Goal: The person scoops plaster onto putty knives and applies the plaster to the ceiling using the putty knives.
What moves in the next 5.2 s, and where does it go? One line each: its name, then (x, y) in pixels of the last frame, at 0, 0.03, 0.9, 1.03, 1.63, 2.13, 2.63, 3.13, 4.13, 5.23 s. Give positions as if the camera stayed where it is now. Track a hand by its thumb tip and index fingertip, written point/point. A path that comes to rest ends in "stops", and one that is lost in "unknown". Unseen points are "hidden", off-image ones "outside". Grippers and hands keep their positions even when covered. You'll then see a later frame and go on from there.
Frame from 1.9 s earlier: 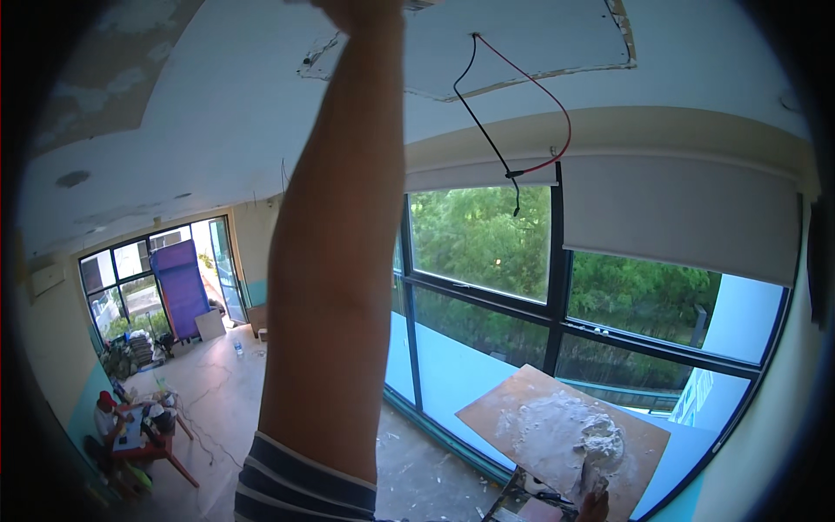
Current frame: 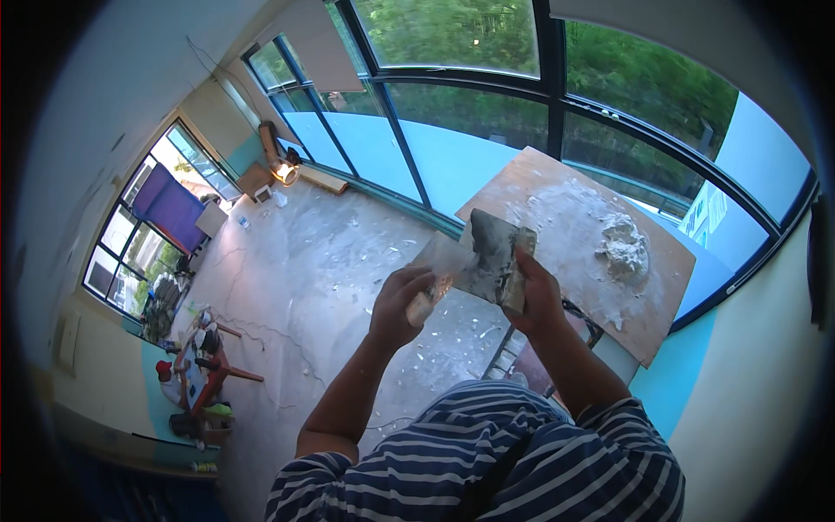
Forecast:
wide putty knife with pale wooden handle: (437, 274) (433, 273) (399, 293) (391, 268) (375, 215) (255, 143) (127, 50) hidden hidden hidden
wide putty knife with dark, plaster-stained blade: (496, 258) (495, 257) (501, 222) (512, 199) (487, 154) (432, 232) (540, 239) (550, 251) (539, 250) (528, 255)
left hand: (428, 300)/(430, 277) (423, 298)/(424, 277) (388, 291)/(380, 282) (387, 291)/(374, 273) (396, 253)/(396, 236) (282, 168)/(259, 151) (125, 94)/(106, 87) unknown
right hand: (519, 248)/(497, 245) (520, 247)/(498, 243) (519, 225)/(511, 211) (528, 210)/(536, 190) (489, 194)/(510, 160) (445, 242)/(452, 222) (540, 233)/(544, 229) (555, 239)/(554, 240) (536, 241)/(539, 240) (533, 245)/(534, 246)

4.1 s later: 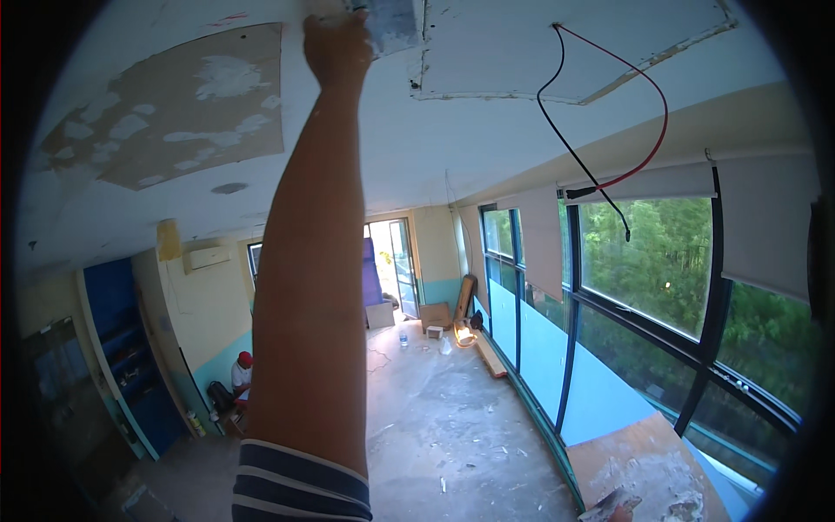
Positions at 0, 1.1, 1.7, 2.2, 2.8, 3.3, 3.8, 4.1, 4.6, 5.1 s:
wide putty knife with pale wooden handle: (381, 23) (378, 27) (335, 29) (290, 3) (417, 310) (458, 465) (453, 440) (454, 432) (455, 401) (390, 173)
wide putty knife with dark, plaster-stained blade: (611, 506) (599, 506) (600, 514) (579, 499) (524, 467) (497, 476) (543, 449) (548, 434) (509, 444) (589, 509)
left hand: (367, 13)/(324, 23) (363, 8)/(314, 6) (335, 37)/(299, 36) outside (408, 280)/(401, 280) (467, 444)/(457, 444) (434, 450)/(435, 440) (440, 452)/(453, 447) (444, 425)/(457, 421) (382, 187)/(368, 180)
right hand: (613, 497)/(616, 498) (609, 499)/(609, 501) (608, 507)/(605, 511) (589, 494)/(591, 493) (542, 460)/(527, 458) (514, 462)/(498, 463) (564, 446)/(557, 438) (565, 437)/(569, 428) (506, 450)/(527, 438) (595, 512)/(604, 504)

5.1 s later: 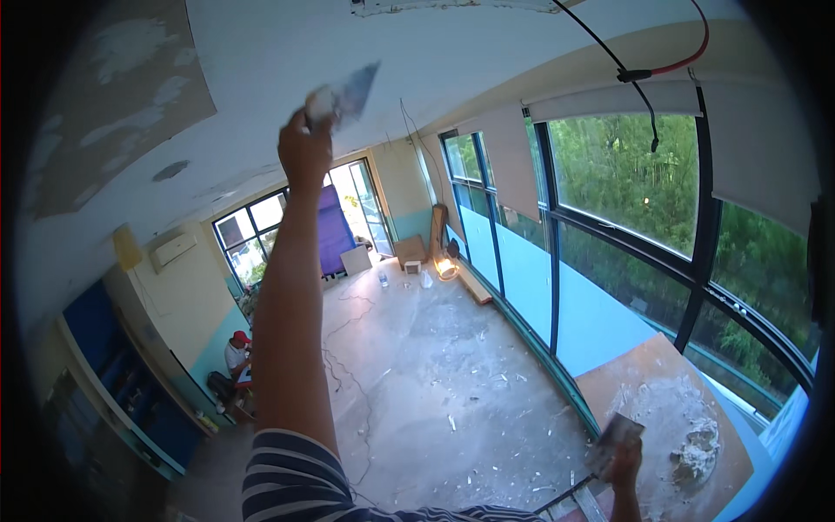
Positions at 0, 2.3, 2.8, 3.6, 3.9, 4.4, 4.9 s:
wide putty knife with pale wooden handle: (342, 98) (350, 278) (421, 429) (443, 448) (496, 447) (613, 438) (659, 474)
wide putty knife with dark, plaster-stained blade: (614, 444) (656, 468) (660, 464) (629, 488) (636, 499) (690, 508) (698, 513)
left hand: (334, 116)/(315, 111) (349, 308)/(325, 306) (410, 430)/(398, 427) (428, 445)/(424, 439) (485, 436)/(486, 433) (612, 426)/(608, 417) (662, 463)/(661, 457)
right hand: (621, 447)/(628, 437) (666, 458)/(664, 457) (670, 456)/(670, 457) (645, 477)/(644, 478) (657, 492)/(654, 493) (705, 505)/(702, 505) (715, 509)/(712, 510)

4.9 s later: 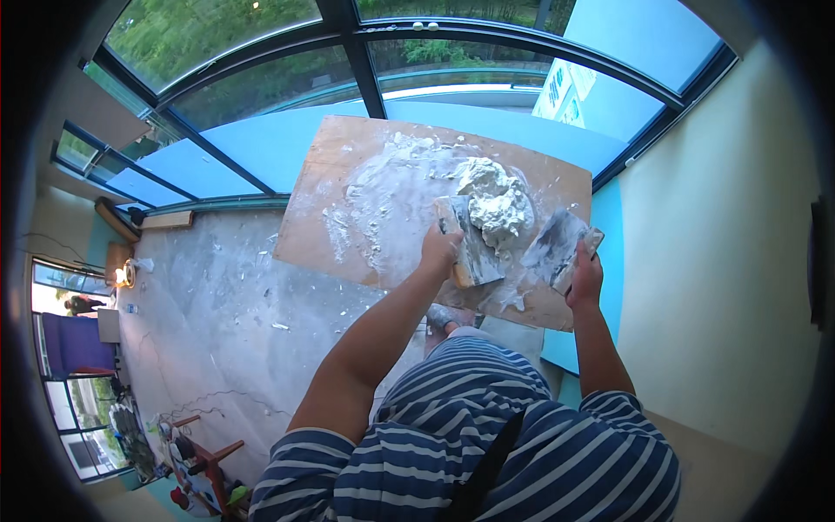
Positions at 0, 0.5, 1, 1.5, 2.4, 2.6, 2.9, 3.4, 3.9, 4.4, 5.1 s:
wide putty knife with pale wooden handle: (467, 243) (466, 237) (413, 232) (356, 251) (272, 348) (290, 363) (265, 386) (255, 413) (240, 408) hidden hidden
wide putty knife with dark, plaster-stained blade: (562, 251) (546, 237) (463, 223) (413, 218) (326, 316) (314, 326) (297, 305) (279, 316) (275, 353) (312, 268) (363, 255)
left hand: (459, 233)/(450, 225) (451, 230)/(450, 220) (402, 252)/(398, 234) (351, 288)/(355, 265) (242, 342)/(264, 325) (258, 358)/(278, 343) (263, 397)/(250, 387) (278, 423)/(272, 418) (264, 425)/(247, 423) unknown
right hand: (582, 241)/(578, 236) (569, 226)/(563, 221) (489, 204)/(469, 203) (432, 195)/(411, 198) (319, 283)/(307, 306) (303, 296)/(295, 319) (293, 269)/(283, 286) (269, 285)/(264, 287) (260, 320)/(256, 331) (311, 244)/(297, 259) (368, 225)/(355, 234)

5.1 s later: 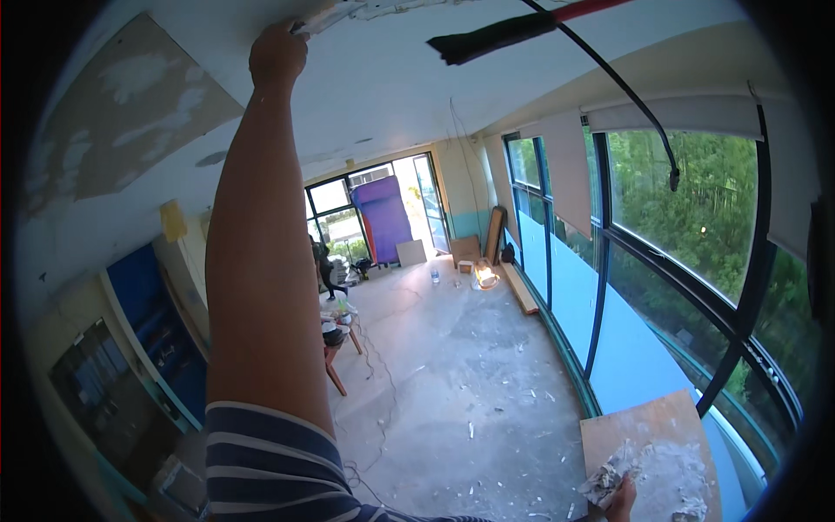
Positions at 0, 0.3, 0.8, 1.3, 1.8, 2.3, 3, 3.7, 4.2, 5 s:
wide putty knife with pale wooden handle: (324, 18) (313, 25) (317, 47) (309, 31) (338, 13) (306, 23) (321, 11) outside (351, 22) (412, 258)
wide putty knife with dark, plaster-stained blade: (605, 483) (605, 481) (605, 481) (612, 479) (612, 474) (609, 482) (607, 483) (604, 484) (604, 483) (568, 456)
left hand: (307, 35)/(300, 21) (296, 36)/(279, 33) (312, 64)/(296, 67) (300, 50)/(282, 54) (310, 32)/(302, 27) (283, 44)/(271, 37) (300, 34)/(286, 26) (281, 22)/(279, 9) (326, 42)/(322, 40) (391, 242)/(380, 238)
right hand: (631, 474)/(620, 469) (631, 473)/(618, 472) (630, 473)/(619, 473) (637, 471)/(627, 471) (637, 469)/(624, 466) (634, 476)/(625, 480) (630, 478)/(618, 478) (626, 481)/(615, 479) (628, 480)/(615, 480) (592, 444)/(575, 437)

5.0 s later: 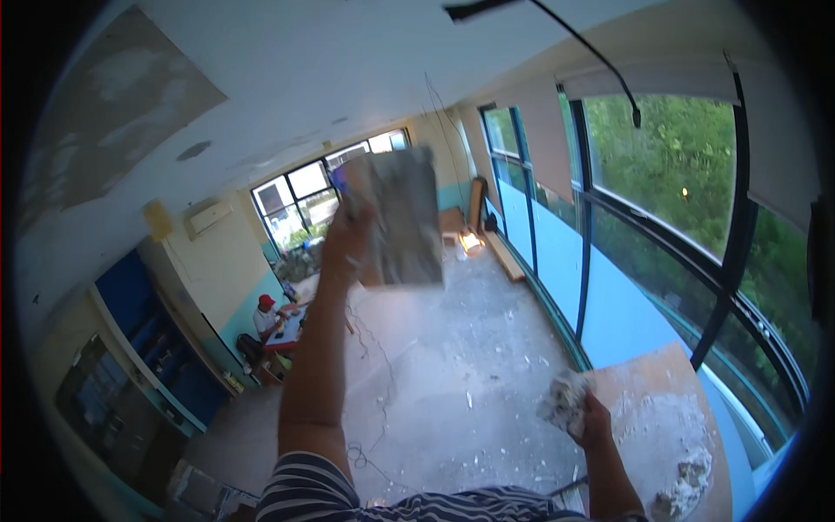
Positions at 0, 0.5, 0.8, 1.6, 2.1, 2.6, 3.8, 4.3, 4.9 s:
wide putty knife with pale wooden handle: (394, 219) (478, 411) (476, 387) (477, 399) (470, 384) (479, 381) (476, 400) (479, 387) (364, 221)
wide putty knife with dark, plaster-stained blade: (566, 403) (539, 406) (554, 401) (559, 389) (530, 408) (530, 399) (529, 411) (540, 395) (599, 417)
left hand: (372, 205)/(360, 203) (481, 390)/(479, 393) (475, 395)/(467, 385) (467, 418)/(480, 407) (458, 405)/(470, 392) (454, 402)/(462, 384) (455, 415)/(467, 401) (459, 409)/(475, 393) (354, 228)/(350, 218)
right hand: (588, 389)/(570, 384) (557, 388)/(538, 393) (579, 386)/(564, 385) (583, 375)/(575, 368) (548, 395)/(544, 382) (554, 382)/(545, 373) (552, 390)/(539, 391) (570, 380)/(548, 379) (619, 406)/(602, 398)

